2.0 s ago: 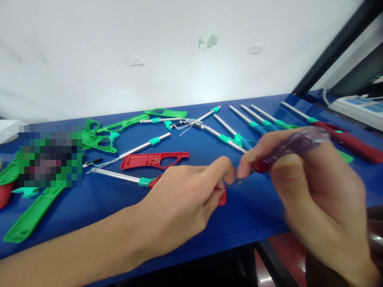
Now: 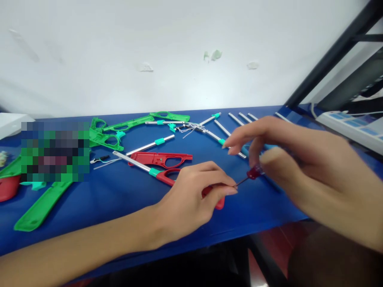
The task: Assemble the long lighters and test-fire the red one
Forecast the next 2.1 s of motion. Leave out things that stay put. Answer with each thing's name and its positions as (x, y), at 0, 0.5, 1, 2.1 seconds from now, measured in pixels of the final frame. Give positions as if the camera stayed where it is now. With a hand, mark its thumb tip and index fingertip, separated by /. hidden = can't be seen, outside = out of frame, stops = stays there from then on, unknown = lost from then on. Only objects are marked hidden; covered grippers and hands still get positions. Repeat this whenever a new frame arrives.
purple-handled screwdriver: (256, 171) (245, 165) (247, 167) (253, 180)
left hand: (233, 185)/(238, 192) (235, 187)/(239, 195) (233, 186)/(239, 196) (229, 189)/(238, 205)
right hand: (240, 148)/(223, 153) (220, 143)/(245, 158) (243, 147)/(242, 154) (260, 170)/(229, 170)

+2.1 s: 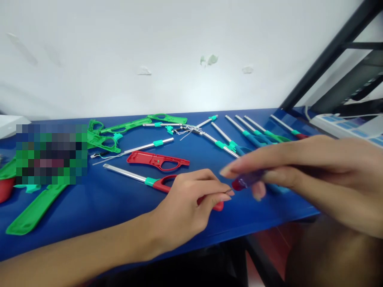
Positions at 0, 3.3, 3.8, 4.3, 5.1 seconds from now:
red long lighter: (162, 185) (160, 187) (142, 200) (133, 214) (125, 213)
left hand: (224, 191)/(233, 207) (221, 190)/(234, 207) (165, 171)/(168, 189) (71, 206)/(95, 193) (118, 180)/(124, 170)

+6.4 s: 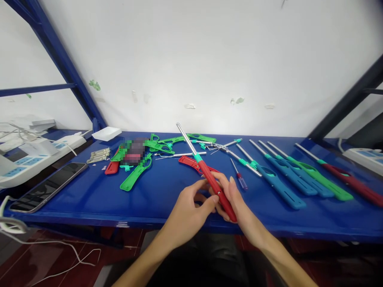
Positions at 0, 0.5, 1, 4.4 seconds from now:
red long lighter: (207, 172) (205, 172) (202, 172) (161, 175)
left hand: (221, 194)/(221, 185) (219, 195)/(214, 187) (220, 195)/(212, 187) unknown
right hand: (225, 177)/(201, 178) (219, 178)/(199, 176) (216, 181)/(197, 180) (182, 168)/(178, 188)

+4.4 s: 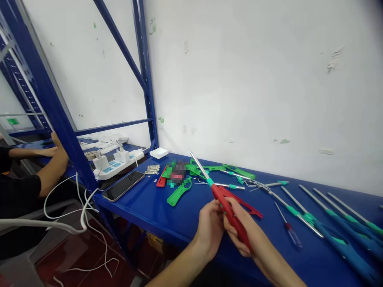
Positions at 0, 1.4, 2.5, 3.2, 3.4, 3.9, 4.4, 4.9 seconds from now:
red long lighter: (220, 197) (235, 200) (242, 199) (244, 216) (243, 217) (242, 216) (239, 209) (242, 216)
right hand: (230, 196)/(219, 215) (255, 206)/(232, 199) (257, 197)/(233, 206) (254, 222)/(235, 228) (255, 221)/(238, 236) (260, 216)/(237, 227) (257, 208)/(233, 219) (254, 214)/(236, 229)

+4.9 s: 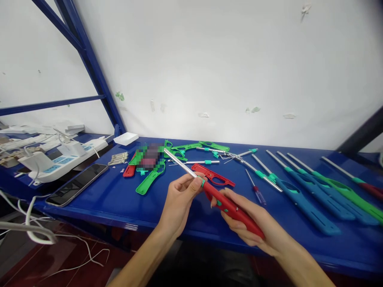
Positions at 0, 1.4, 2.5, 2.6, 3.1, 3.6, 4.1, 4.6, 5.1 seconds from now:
red long lighter: (212, 193) (210, 213) (183, 197) (184, 194) (183, 196) (182, 197) (182, 201) (183, 203) (190, 203)
left hand: (200, 175)/(201, 171) (209, 180)/(220, 210) (175, 158)/(186, 181) (175, 158)/(186, 174) (191, 167)/(194, 183) (184, 170)/(193, 189) (170, 162)/(182, 191) (165, 165)/(184, 194) (172, 162)/(190, 191)
right hand: (223, 189)/(208, 206) (218, 213)/(210, 234) (186, 192)/(187, 237) (187, 187)/(184, 231) (187, 191)/(197, 231) (188, 192)/(195, 232) (189, 192)/(191, 240) (190, 200)/(179, 214) (190, 205)/(196, 248)

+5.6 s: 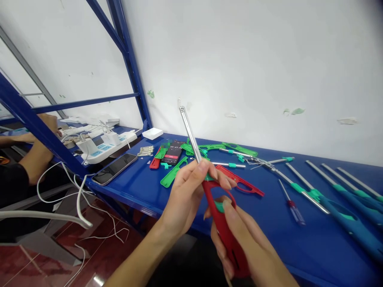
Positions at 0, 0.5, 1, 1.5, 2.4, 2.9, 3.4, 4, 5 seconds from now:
red long lighter: (214, 196) (211, 210) (211, 205) (222, 185) (266, 195) (265, 195) (263, 194) (266, 192) (250, 193)
left hand: (211, 155)/(216, 178) (197, 163)/(211, 206) (206, 158)/(213, 201) (225, 163)/(225, 177) (244, 198)/(237, 193) (245, 199)/(239, 193) (246, 201)/(238, 194) (245, 202)/(238, 194) (264, 216)/(261, 218)

